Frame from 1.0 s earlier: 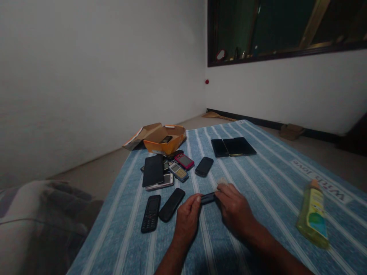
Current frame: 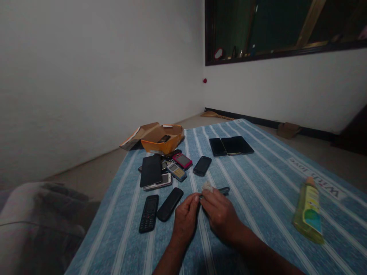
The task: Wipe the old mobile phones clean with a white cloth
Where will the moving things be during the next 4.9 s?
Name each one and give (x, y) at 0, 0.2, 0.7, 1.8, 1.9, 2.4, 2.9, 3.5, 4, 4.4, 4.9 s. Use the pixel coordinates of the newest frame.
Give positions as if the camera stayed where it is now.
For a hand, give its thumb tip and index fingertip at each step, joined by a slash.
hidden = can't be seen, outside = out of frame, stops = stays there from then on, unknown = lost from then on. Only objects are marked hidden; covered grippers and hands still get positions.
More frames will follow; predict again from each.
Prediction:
black smartphone: (217, 192) (210, 196) (212, 196) (215, 199) (215, 201) (215, 204) (212, 205) (214, 205) (218, 201) (216, 203) (218, 200)
white cloth: (208, 187) (218, 184) (221, 182) (228, 193) (228, 194) (223, 194) (215, 195) (218, 197) (210, 207) (224, 196) (213, 213)
left hand: (199, 197)/(204, 197) (200, 197)/(204, 197) (200, 197)/(204, 197) (201, 207)/(205, 200) (202, 210)/(206, 202) (203, 220)/(208, 202) (204, 220)/(203, 198) (206, 220)/(205, 198) (206, 218)/(205, 199) (206, 219)/(205, 198) (204, 217)/(204, 194)
right hand: (206, 203)/(199, 204) (218, 197)/(210, 200) (220, 196)/(212, 199) (235, 195)/(223, 196) (235, 196)/(224, 197) (231, 198)/(220, 197) (216, 211)/(210, 212) (228, 203)/(216, 196) (210, 220)/(205, 220) (231, 205)/(220, 203) (220, 222)/(211, 225)

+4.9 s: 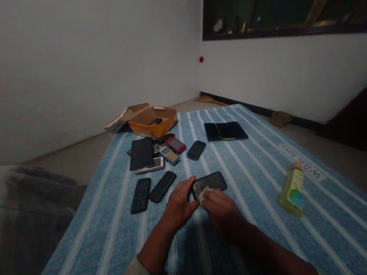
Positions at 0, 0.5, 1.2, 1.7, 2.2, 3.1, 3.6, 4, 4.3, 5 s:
white cloth: (204, 195) (196, 187) (203, 180) (210, 174) (219, 166) (214, 168) (207, 184) (210, 184) stops
right hand: (211, 203)/(202, 205) (197, 198)/(192, 200) (204, 192)/(197, 187) (210, 186)/(202, 182) (219, 178)/(211, 174) (213, 182)/(206, 179) (207, 195)/(202, 193) (215, 197)/(207, 193) (214, 196)/(210, 196) (212, 199)/(206, 195)

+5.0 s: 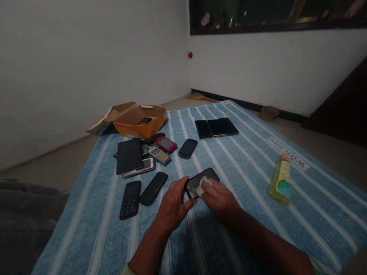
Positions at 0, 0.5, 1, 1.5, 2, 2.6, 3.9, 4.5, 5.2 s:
black smartphone: (202, 180) (201, 183) (200, 183) (199, 184) (208, 177) (209, 176) (198, 187) stops
white cloth: (203, 185) (216, 180) (211, 181) (211, 182) (188, 175) (188, 173) (203, 170) (205, 170) (199, 172)
left hand: (191, 198)/(189, 178) (191, 200)/(189, 179) (192, 199)/(189, 179) (191, 200)/(188, 179) (191, 199)/(184, 180) (193, 201)/(185, 184) (193, 205)/(186, 185) stops
right hand: (205, 197)/(199, 195) (222, 185)/(213, 186) (216, 190)/(207, 190) (216, 189)/(208, 189) (187, 190)/(184, 189) (187, 185)/(186, 187) (205, 176)/(198, 178) (208, 175)/(201, 176) (202, 179)/(194, 180)

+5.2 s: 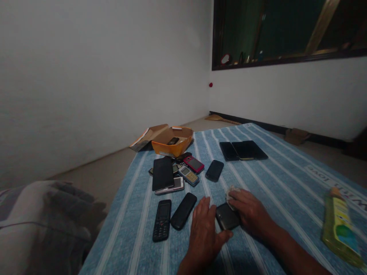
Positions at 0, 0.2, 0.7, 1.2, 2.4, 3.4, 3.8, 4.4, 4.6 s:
white cloth: (232, 196) (228, 198) (238, 190) (234, 196) (233, 206) (230, 212) (232, 212) (235, 207) (233, 209)
left hand: (225, 236)/(216, 209) (225, 235)/(216, 209) (222, 234)/(216, 209) (224, 237)/(216, 210) (225, 233)/(225, 213) (225, 232)/(225, 218) (227, 231)/(225, 220) (223, 219)/(224, 226) (222, 218)/(226, 228)
right hand: (236, 204)/(227, 204) (231, 209)/(224, 210) (243, 201)/(232, 198) (238, 207)/(227, 206) (248, 215)/(233, 210) (242, 219)/(230, 219) (246, 221)/(233, 219) (249, 220)/(235, 215) (247, 226)/(233, 221)

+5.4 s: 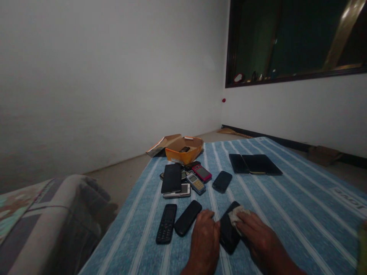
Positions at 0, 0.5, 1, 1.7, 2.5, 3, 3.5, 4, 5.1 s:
black smartphone: (230, 228) (232, 221) (234, 227) (233, 224) (231, 223) (232, 222) (232, 219) (236, 220) (232, 212)
white cloth: (236, 217) (232, 222) (243, 213) (246, 210) (239, 215) (246, 210) (250, 211) (258, 226) (254, 229)
left hand: (214, 223)/(219, 223) (220, 234)/(221, 222) (235, 252)/(233, 219) (229, 245)/(229, 219) (229, 243)/(230, 222) (225, 242)/(225, 210) (228, 237)/(221, 206) (237, 241)/(224, 206) (222, 213)/(229, 214)
right hand: (248, 229)/(234, 226) (242, 239)/(229, 235) (251, 223)/(238, 218) (253, 216)/(241, 212) (244, 225)/(234, 222) (254, 216)/(243, 212) (259, 216)/(244, 209) (258, 215)/(248, 211) (253, 221)/(249, 224)

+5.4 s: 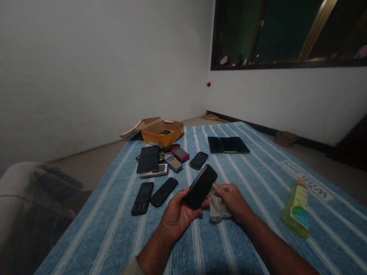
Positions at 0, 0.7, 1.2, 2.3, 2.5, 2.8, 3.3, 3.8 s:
black smartphone: (201, 186) (208, 194) (205, 192) (204, 192) (203, 191) (205, 192) (204, 195) (205, 182)
white cloth: (218, 207) (221, 213) (217, 216) (218, 219) (219, 219) (221, 218) (224, 223) (222, 216)
left hand: (192, 188)/(202, 189) (198, 195)/(207, 193) (206, 196)/(207, 196) (204, 194)/(203, 196) (203, 194)/(202, 196) (194, 184)/(202, 194) (195, 192)/(197, 188) (195, 172)/(194, 170)
right hand: (211, 185)/(215, 199) (212, 190)/(214, 190) (209, 192)/(212, 194) (209, 193)/(212, 197) (211, 191)/(212, 197) (212, 192)/(213, 198) (218, 188)/(216, 203) (218, 192)/(207, 181)

